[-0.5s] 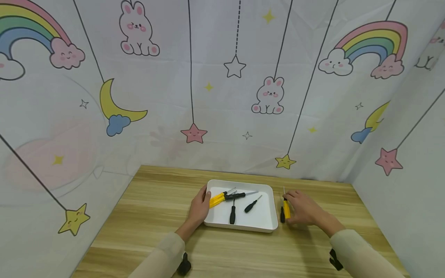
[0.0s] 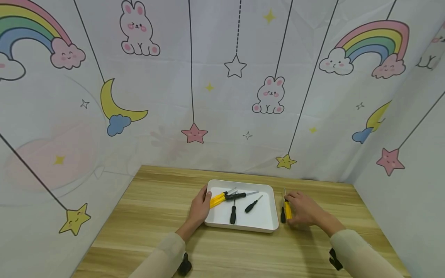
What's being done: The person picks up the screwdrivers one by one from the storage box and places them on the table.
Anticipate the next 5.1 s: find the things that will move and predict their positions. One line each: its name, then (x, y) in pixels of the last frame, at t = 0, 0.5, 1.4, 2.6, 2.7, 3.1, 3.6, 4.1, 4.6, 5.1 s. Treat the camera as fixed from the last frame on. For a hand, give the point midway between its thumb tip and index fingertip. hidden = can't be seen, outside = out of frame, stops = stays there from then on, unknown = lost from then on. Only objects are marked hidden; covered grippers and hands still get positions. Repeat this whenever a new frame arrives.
right hand: (280, 208) (281, 210) (281, 212) (281, 212) (281, 212) (282, 209) (279, 203) (276, 199) (273, 199) (268, 198)

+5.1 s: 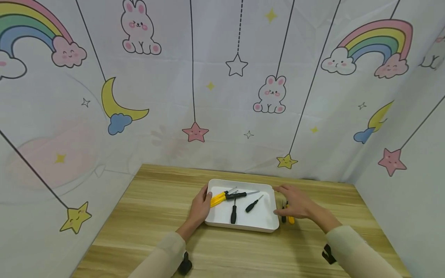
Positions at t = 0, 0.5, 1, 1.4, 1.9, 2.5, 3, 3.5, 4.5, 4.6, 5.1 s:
right hand: (269, 198) (264, 197) (259, 198) (255, 199) (252, 200) (249, 202) (247, 204) (246, 206) (249, 208) stops

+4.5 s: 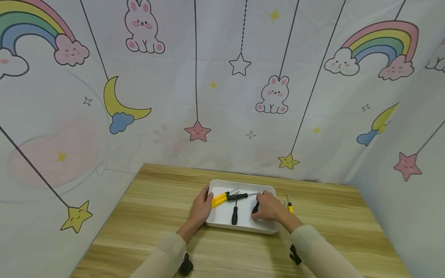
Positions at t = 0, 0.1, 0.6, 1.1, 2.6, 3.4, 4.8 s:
small black screwdriver: (256, 208) (256, 208) (258, 208) (260, 208) (267, 207) (268, 205) (279, 202)
right hand: (250, 208) (250, 208) (252, 209) (254, 209) (260, 207) (262, 206) (272, 201)

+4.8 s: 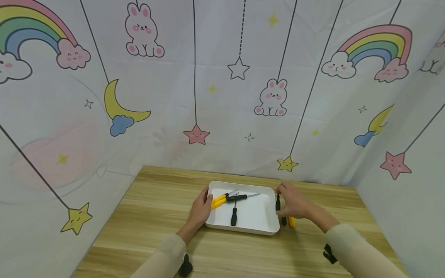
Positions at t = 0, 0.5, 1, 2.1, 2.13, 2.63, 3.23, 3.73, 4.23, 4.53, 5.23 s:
small black screwdriver: (278, 203) (283, 202) (287, 202) (296, 206) (296, 206) (298, 209) (300, 214) stops
right hand: (271, 202) (274, 202) (279, 203) (288, 205) (288, 206) (290, 210) (292, 215) stops

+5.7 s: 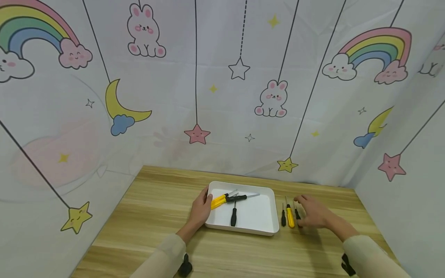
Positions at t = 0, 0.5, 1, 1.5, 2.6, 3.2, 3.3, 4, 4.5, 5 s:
right hand: (289, 210) (282, 206) (278, 203) (269, 200) (256, 198) (250, 198) (249, 198) (243, 197) (239, 198) (235, 197)

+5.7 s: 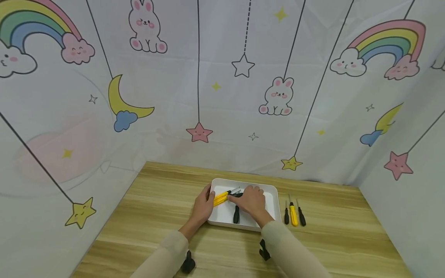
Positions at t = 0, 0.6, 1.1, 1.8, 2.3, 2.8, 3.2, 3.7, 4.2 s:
large black screwdriver: (239, 195) (238, 196) (240, 197) (243, 197) (248, 199) (251, 203) (253, 205) (257, 205) (262, 204)
right hand: (233, 196) (234, 195) (236, 196) (238, 197) (241, 199) (244, 203) (246, 205) (250, 205) (256, 204)

